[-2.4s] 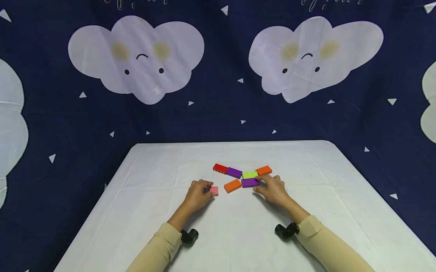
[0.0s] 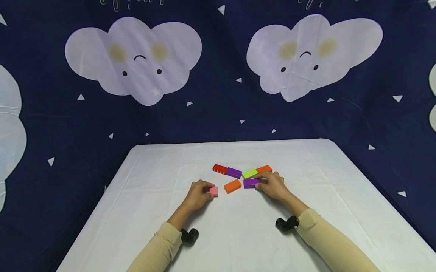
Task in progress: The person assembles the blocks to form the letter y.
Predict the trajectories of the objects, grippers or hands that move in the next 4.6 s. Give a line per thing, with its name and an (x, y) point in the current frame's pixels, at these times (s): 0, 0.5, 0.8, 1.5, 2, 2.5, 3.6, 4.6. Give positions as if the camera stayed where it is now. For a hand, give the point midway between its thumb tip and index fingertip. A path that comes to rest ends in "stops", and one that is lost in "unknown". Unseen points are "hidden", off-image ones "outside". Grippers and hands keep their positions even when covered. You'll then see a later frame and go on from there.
small pink block: (214, 192) (216, 195) (220, 197) (227, 202) (233, 204) (237, 206) (239, 208) (240, 209)
purple rectangular block: (251, 184) (254, 185) (254, 187) (252, 193) (251, 197) stops
left hand: (214, 192) (216, 195) (219, 198) (227, 203) (233, 206) (238, 208) stops
right hand: (256, 182) (259, 184) (260, 186) (257, 191) (255, 195) stops

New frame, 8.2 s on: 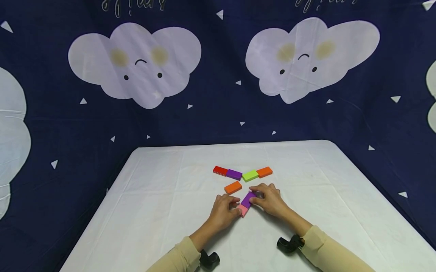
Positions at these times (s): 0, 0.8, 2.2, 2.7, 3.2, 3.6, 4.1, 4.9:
right hand: (250, 195) (255, 187) (267, 169) (268, 169) (267, 170) (268, 170) (270, 171) (272, 174)

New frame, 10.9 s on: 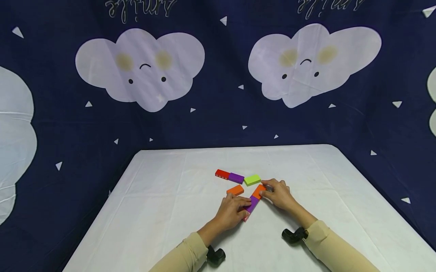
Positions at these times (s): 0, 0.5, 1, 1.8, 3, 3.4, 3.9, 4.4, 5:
left hand: (251, 208) (248, 204) (239, 197) (234, 191) (234, 190) (234, 192) (234, 193) (230, 190) (226, 194)
right hand: (262, 187) (262, 188) (258, 193) (252, 200) stops

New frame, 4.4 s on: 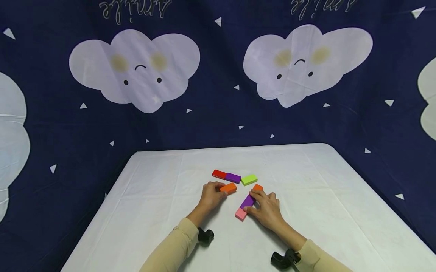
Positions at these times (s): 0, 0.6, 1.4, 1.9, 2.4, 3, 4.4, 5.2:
orange rectangular block: (228, 189) (225, 195) (227, 203) (227, 205) (227, 205) (228, 205) (230, 205) (232, 206)
left hand: (227, 190) (223, 194) (223, 202) (224, 203) (224, 199) (224, 199) (229, 200) (230, 200)

